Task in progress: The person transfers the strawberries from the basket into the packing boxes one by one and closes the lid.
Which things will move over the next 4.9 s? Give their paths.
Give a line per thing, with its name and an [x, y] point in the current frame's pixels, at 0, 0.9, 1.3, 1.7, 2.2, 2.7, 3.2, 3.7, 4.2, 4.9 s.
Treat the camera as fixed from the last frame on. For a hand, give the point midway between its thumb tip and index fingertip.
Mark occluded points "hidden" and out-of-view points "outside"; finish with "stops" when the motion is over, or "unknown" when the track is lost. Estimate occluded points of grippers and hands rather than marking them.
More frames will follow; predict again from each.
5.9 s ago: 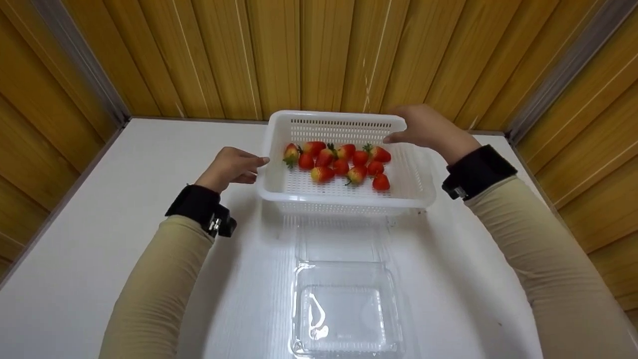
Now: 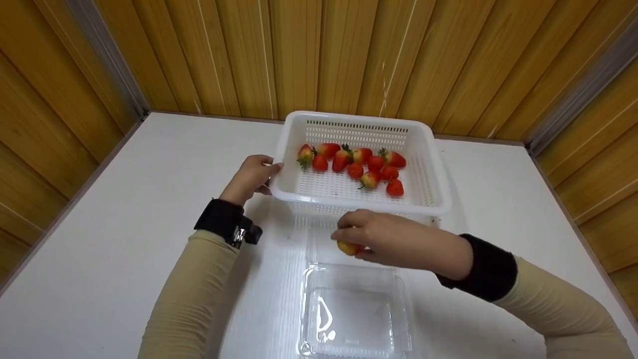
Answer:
large red and yellow strawberry: [350, 246] [359, 318] [359, 326] [358, 332] [357, 339] [356, 337] [357, 337] [357, 337] [358, 333] [360, 323]
left hand: [286, 170] [270, 183] [299, 279] [319, 299] [318, 300] [318, 300] [317, 301] [317, 298] [313, 294] [271, 189]
right hand: [351, 254] [363, 323] [361, 326] [361, 329] [359, 336] [358, 338] [353, 335] [357, 334] [354, 334] [384, 177]

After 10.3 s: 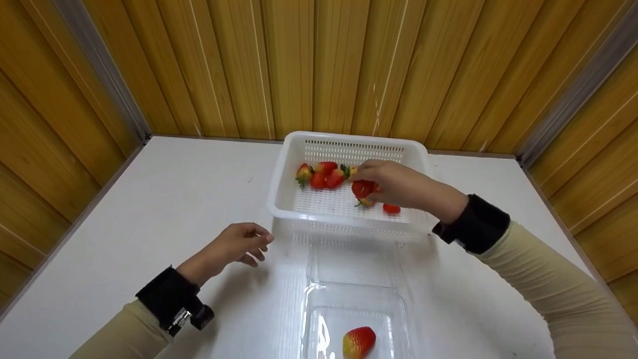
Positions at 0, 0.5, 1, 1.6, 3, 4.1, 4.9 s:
small round red strawberry: [363, 187] [346, 268] [336, 319] [336, 326] hidden [345, 320] [345, 320]
left hand: [279, 243] [308, 288] [317, 308] [317, 309] [318, 310] [280, 220] unknown
right hand: [364, 198] [346, 276] [337, 325] [337, 327] [337, 330] [369, 259] unknown

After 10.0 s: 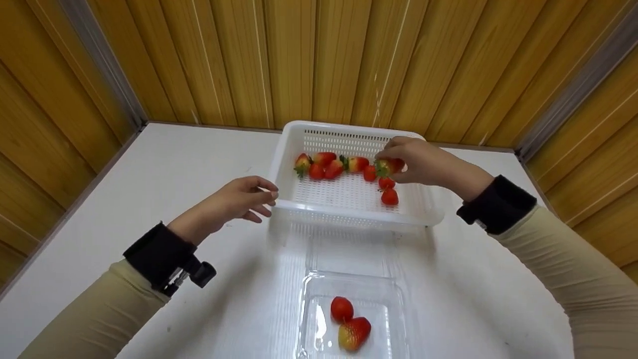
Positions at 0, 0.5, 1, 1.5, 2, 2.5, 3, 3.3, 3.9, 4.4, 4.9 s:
red and yellow strawberry with green stem: [390, 166] [385, 217] [375, 298] [375, 341] [373, 346] [369, 342] [369, 337] [369, 337] [367, 335] [370, 321] [370, 321]
left hand: [281, 197] [294, 244] [304, 283] [313, 301] [313, 303] [313, 301] [315, 303] [315, 304] [310, 292] [308, 267] [285, 164]
right hand: [389, 173] [389, 227] [377, 306] [377, 347] [372, 354] [371, 346] [374, 337] [377, 337] [371, 332] [370, 313] [385, 184]

